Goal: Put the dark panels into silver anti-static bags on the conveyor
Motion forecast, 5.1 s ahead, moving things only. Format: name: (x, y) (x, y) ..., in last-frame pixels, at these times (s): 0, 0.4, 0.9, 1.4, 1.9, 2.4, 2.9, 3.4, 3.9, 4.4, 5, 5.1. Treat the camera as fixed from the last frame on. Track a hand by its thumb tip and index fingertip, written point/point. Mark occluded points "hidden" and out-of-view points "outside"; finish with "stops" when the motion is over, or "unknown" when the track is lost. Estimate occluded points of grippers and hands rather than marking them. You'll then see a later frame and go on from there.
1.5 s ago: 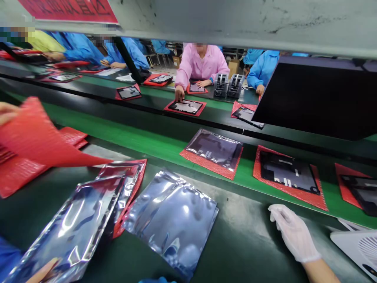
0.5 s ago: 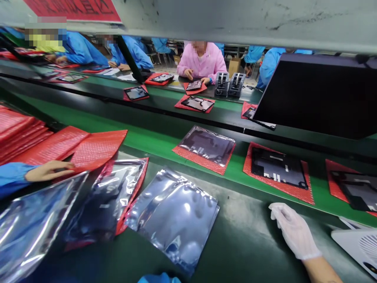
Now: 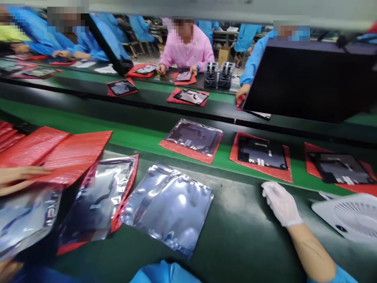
dark display panel: (262, 153) (262, 153) (257, 156) (245, 165) (236, 169) (217, 184) (218, 183) (210, 204) (152, 216) (207, 156) (195, 148) (195, 148)
silver anti-static bag: (173, 210) (173, 210) (173, 210) (171, 216) (171, 212) (170, 208) (172, 208) (163, 211) (147, 222) (208, 155) (195, 148) (195, 148)
right hand: (263, 185)/(263, 188) (271, 167)/(275, 163) (273, 156)/(275, 160) (261, 161)/(265, 167) (262, 170)/(266, 169) (248, 177)/(246, 173) (248, 176)/(247, 169) (239, 184)/(237, 178) (180, 210)/(184, 197) (237, 146)/(237, 154) (259, 168)/(257, 171) (260, 168)/(259, 170)

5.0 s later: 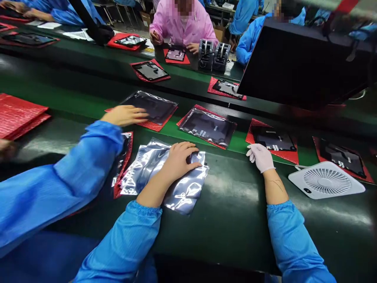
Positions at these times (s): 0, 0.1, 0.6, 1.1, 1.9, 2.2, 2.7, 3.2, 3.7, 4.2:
dark display panel: (273, 138) (273, 138) (273, 138) (273, 138) (273, 138) (273, 138) (273, 138) (273, 138) (231, 134) (243, 170)
left hand: (199, 163)/(198, 153) (199, 163)/(199, 151) (197, 157)/(197, 159) (198, 158)/(196, 160) (197, 161)/(195, 161) (190, 157)/(194, 158) (190, 153)/(193, 152) (193, 153)/(195, 156) (194, 153)/(198, 155) (194, 153)/(197, 152)
right hand: (248, 145)/(246, 149) (249, 145)/(248, 149) (247, 147)/(246, 150) (247, 148)/(245, 151) (245, 148)/(243, 153) (244, 148)/(242, 153) (247, 148)/(243, 151) (259, 140)/(259, 140) (251, 134)/(257, 140) (256, 167)/(253, 168)

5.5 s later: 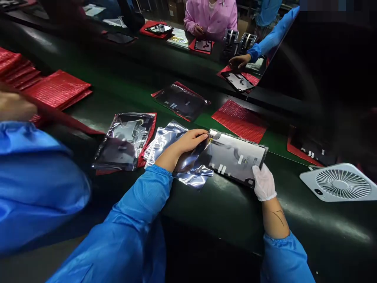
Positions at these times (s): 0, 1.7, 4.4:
dark display panel: (232, 157) (228, 118) (191, 102)
silver anti-static bag: (183, 155) (228, 119) (191, 102)
silver anti-static bag: hidden (185, 157) (191, 151)
left hand: (209, 135)/(209, 138) (220, 152)/(222, 150) (213, 142)/(210, 142)
right hand: (254, 163)/(250, 159) (249, 123)/(248, 127) (248, 143)/(244, 143)

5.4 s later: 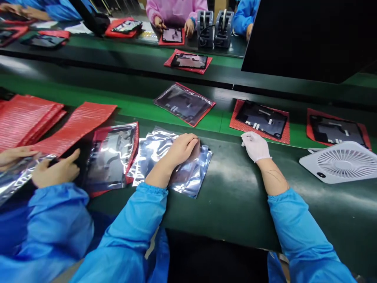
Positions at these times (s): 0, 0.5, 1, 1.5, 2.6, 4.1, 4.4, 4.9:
dark display panel: (261, 119) (256, 117) (242, 113) hidden (173, 165) (210, 107) stops
silver anti-static bag: (174, 161) (172, 161) (170, 162) (168, 163) (162, 166) (210, 107) stops
left hand: (195, 139)/(197, 143) (194, 134)/(197, 141) (193, 132)/(197, 139) (192, 132)/(198, 137) (192, 141)/(200, 128) (208, 150)/(208, 147) (210, 150)/(208, 149) (209, 148)/(212, 145)
right hand: (243, 137)/(240, 138) (277, 131)/(273, 133) (258, 113)/(259, 122) unknown

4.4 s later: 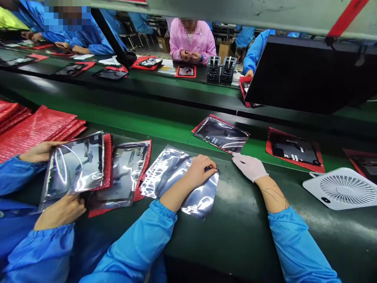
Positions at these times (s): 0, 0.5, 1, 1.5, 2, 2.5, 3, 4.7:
dark display panel: (294, 149) (294, 149) (294, 149) (294, 149) (294, 149) (294, 149) (271, 143) (245, 194)
left hand: (217, 169)/(215, 169) (217, 168)/(218, 165) (216, 169)/(216, 167) (216, 169)/(216, 167) (217, 173)/(217, 166) (216, 171)/(214, 166) (216, 172)/(215, 166) (213, 162)/(216, 161)
right hand: (234, 160)/(230, 159) (237, 157)/(233, 158) (239, 152)/(238, 143) (234, 155)/(237, 147) (233, 157)/(231, 155) (249, 150)/(245, 147) (279, 153)/(286, 150) (263, 212)/(258, 208)

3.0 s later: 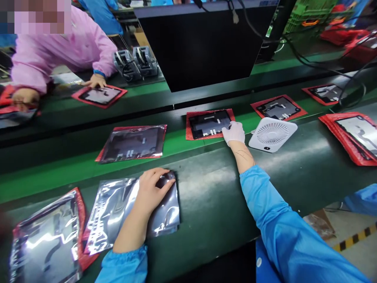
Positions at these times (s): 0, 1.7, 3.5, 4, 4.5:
dark display panel: (210, 124) (206, 183) (179, 129) stops
silver anti-static bag: (135, 208) (143, 201) (179, 129) stops
left hand: (172, 178)/(169, 173) (161, 172)/(167, 168) (169, 177)/(173, 173) (178, 194)/(179, 180) (173, 183)/(173, 174)
right hand: (225, 128)/(231, 123) (220, 191)/(222, 187) (206, 123)/(207, 130) (207, 138)/(205, 143) (206, 139)/(207, 144)

